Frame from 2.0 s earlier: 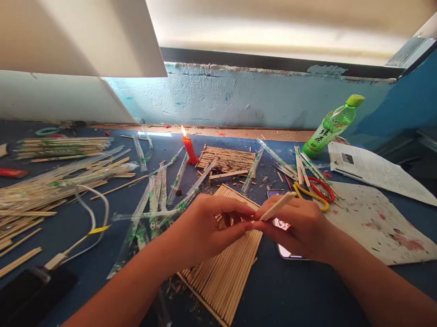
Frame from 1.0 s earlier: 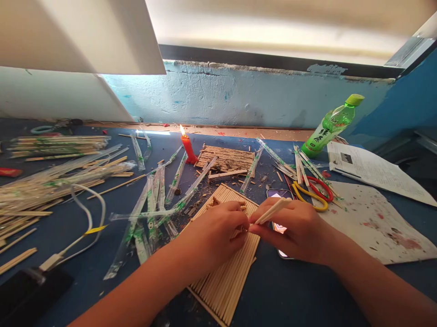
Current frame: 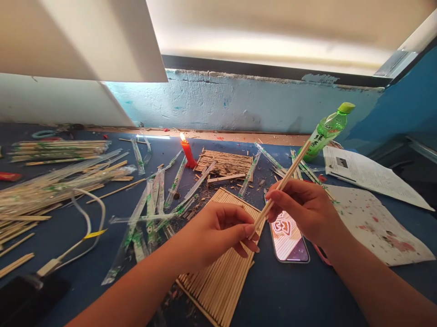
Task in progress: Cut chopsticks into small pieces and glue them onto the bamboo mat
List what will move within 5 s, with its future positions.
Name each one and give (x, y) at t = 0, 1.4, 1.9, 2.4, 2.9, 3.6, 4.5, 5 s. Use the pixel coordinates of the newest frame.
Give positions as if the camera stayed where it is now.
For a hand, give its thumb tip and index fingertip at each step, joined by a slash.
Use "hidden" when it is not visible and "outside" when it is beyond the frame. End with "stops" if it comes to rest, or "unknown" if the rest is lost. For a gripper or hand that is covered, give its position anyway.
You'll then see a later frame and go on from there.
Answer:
pair of bare wooden chopsticks: (280, 188) (276, 187) (293, 194) (271, 205) (269, 210) (251, 214) (251, 221) (250, 224)
left hand: (262, 230)/(258, 235) (257, 229)/(256, 236) (238, 191)/(244, 205) (240, 197)/(238, 208) (236, 213)/(239, 218) (217, 236)/(213, 249) (225, 236)/(214, 245) (225, 234)/(213, 244)
right hand: (271, 195)/(269, 200) (266, 209)/(250, 208) (275, 205)/(267, 199) (257, 233)/(253, 226) (253, 236)/(249, 228) (231, 235)/(230, 230) (231, 241)/(224, 237) (230, 242)/(221, 236)

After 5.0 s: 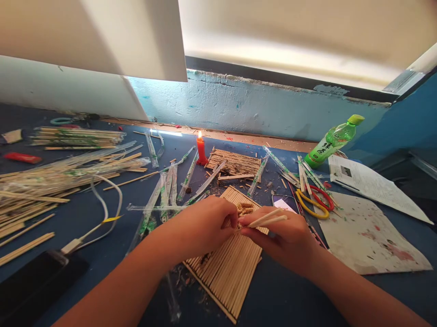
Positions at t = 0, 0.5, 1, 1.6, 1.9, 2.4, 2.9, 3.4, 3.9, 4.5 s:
pair of bare wooden chopsticks: (264, 219) (266, 218) (295, 197) (303, 208) (291, 209) (291, 214) (292, 216) (296, 221) (297, 219) (352, 223)
left hand: (239, 227)/(227, 235) (240, 228)/(228, 236) (252, 221)/(255, 234) (252, 224)/(254, 227) (251, 217)/(252, 225) (249, 219)/(251, 229) (249, 222)/(251, 228) (251, 223)/(252, 230) (251, 223)/(253, 229) (275, 234)/(273, 244)
right hand: (246, 234)/(240, 227) (247, 234)/(240, 227) (267, 217)/(265, 208) (258, 228)/(255, 226) (260, 234)/(257, 234) (261, 239)/(255, 237) (259, 236)/(255, 237) (258, 236)/(256, 238) (259, 236)/(258, 238) (275, 233)/(284, 230)

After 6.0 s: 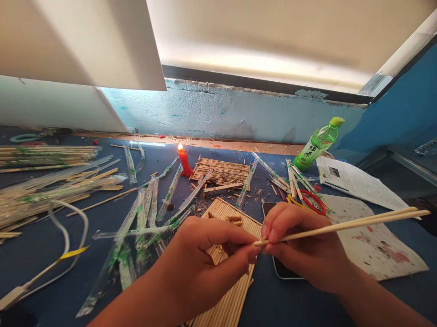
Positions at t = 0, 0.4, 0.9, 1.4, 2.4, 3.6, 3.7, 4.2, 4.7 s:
pair of bare wooden chopsticks: (338, 227) (311, 200) (299, 194) (266, 178) (240, 166) (251, 167) (252, 171) stops
scissors with red and yellow handles: (302, 200) (302, 200) (302, 200) (296, 198) (292, 193) (261, 230) (259, 231) (257, 231) (254, 231)
left hand: (257, 253)/(264, 257) (242, 235)/(252, 234) (239, 227)/(247, 228) (228, 213)/(233, 214) (217, 199)/(221, 196) (220, 208)/(227, 201) (222, 209)/(228, 205) (223, 213)/(230, 213) (223, 211)/(231, 212)
right hand: (265, 249)/(273, 244) (293, 204)/(289, 196) (297, 203)/(301, 202) (296, 203)/(306, 201) (292, 200)/(284, 197) (262, 256)/(261, 240) (259, 256)/(260, 239) (256, 250)/(257, 236) (251, 249)/(255, 237)

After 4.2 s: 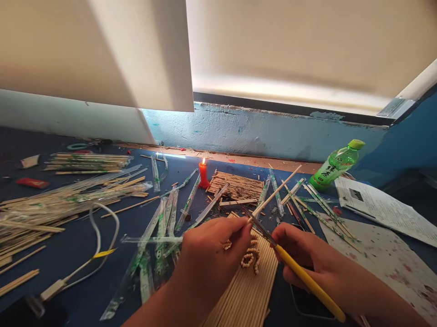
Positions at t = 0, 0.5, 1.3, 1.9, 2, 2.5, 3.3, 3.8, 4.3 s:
pair of bare wooden chopsticks: (274, 193) (272, 193) (275, 196) (278, 196) (277, 196) (274, 193) (285, 187) (283, 191) (285, 194)
scissors with red and yellow handles: (283, 253) (283, 252) (281, 257) (282, 257) (281, 256) (279, 251) (287, 244) (285, 251) (279, 263)
left hand: (244, 230)/(251, 230) (244, 227)/(252, 229) (245, 232)/(254, 232) (246, 232)/(255, 234) (246, 233)/(255, 235) (252, 226)/(252, 228) (236, 201)/(233, 200) (241, 208)/(245, 222) (259, 222)/(245, 248)
right hand: (277, 274)/(276, 258) (274, 271)/(275, 259) (266, 274)/(278, 264) (266, 269)/(274, 267) (266, 268)/(276, 269) (262, 261)/(274, 260) (270, 249)/(280, 250) (265, 261)/(276, 257) (261, 276)/(271, 271)

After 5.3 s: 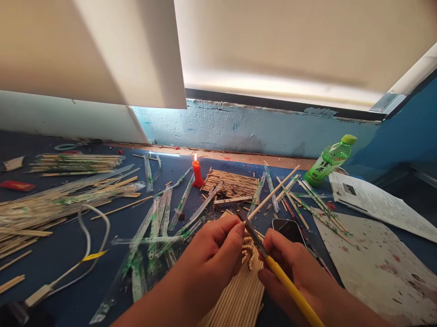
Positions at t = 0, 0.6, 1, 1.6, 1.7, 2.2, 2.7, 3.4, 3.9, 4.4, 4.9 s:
pair of bare wooden chopsticks: (273, 193) (279, 198) (275, 196) (282, 197) (281, 197) (276, 197) (274, 198) (273, 199) (277, 199) (270, 197) (271, 188)
scissors with red and yellow handles: (272, 263) (271, 263) (272, 266) (273, 263) (272, 263) (272, 267) (274, 263) (273, 263) (273, 263) (271, 263) (315, 201)
left hand: (250, 224)/(241, 254) (250, 225)/(238, 255) (251, 230)/(246, 263) (252, 228)/(233, 255) (254, 226)/(235, 255) (253, 228)/(241, 259) (253, 232)/(246, 263) (249, 230)/(244, 265) (252, 229)/(244, 257) (250, 228)/(245, 257) (231, 215)/(222, 241)
right hand: (250, 282)/(267, 272) (252, 280)/(264, 269) (251, 291)/(268, 276) (252, 288)/(263, 269) (253, 284)/(264, 268) (256, 283)/(271, 274) (257, 285)/(267, 275) (258, 285)/(273, 274) (254, 288)/(268, 272) (251, 287)/(268, 273) (292, 200)/(296, 214)

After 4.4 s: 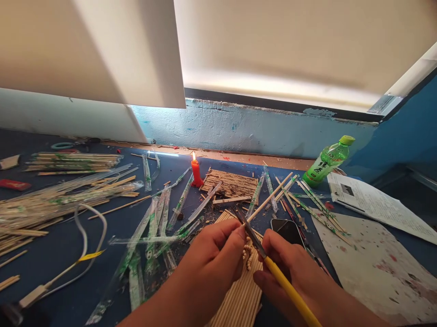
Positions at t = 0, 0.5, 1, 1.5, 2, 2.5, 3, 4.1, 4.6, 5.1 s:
pair of bare wooden chopsticks: (270, 197) (270, 188) (283, 219) (312, 231) (284, 224) (286, 225) (290, 218) (257, 178) (266, 187) (271, 195)
scissors with red and yellow handles: (270, 263) (314, 201) (315, 203) (368, 240) (316, 207) (320, 210) (320, 210) (282, 257) (279, 259) (276, 263)
left hand: (250, 228)/(244, 257) (230, 215)/(221, 241) (264, 252)/(252, 279) (263, 241)/(253, 271) (262, 245)/(287, 282) (266, 248)/(289, 273) (268, 249)/(287, 281) (245, 221)/(245, 243) (246, 226)/(242, 251) (248, 233)/(243, 257)
right hand: (250, 287)/(266, 273) (291, 200)/(295, 214) (288, 210)/(286, 209) (298, 223)/(305, 219) (286, 213)/(284, 219) (281, 217)/(279, 222) (282, 214)/(280, 219) (269, 277)/(274, 268) (262, 277)/(271, 269) (259, 279)/(271, 274)

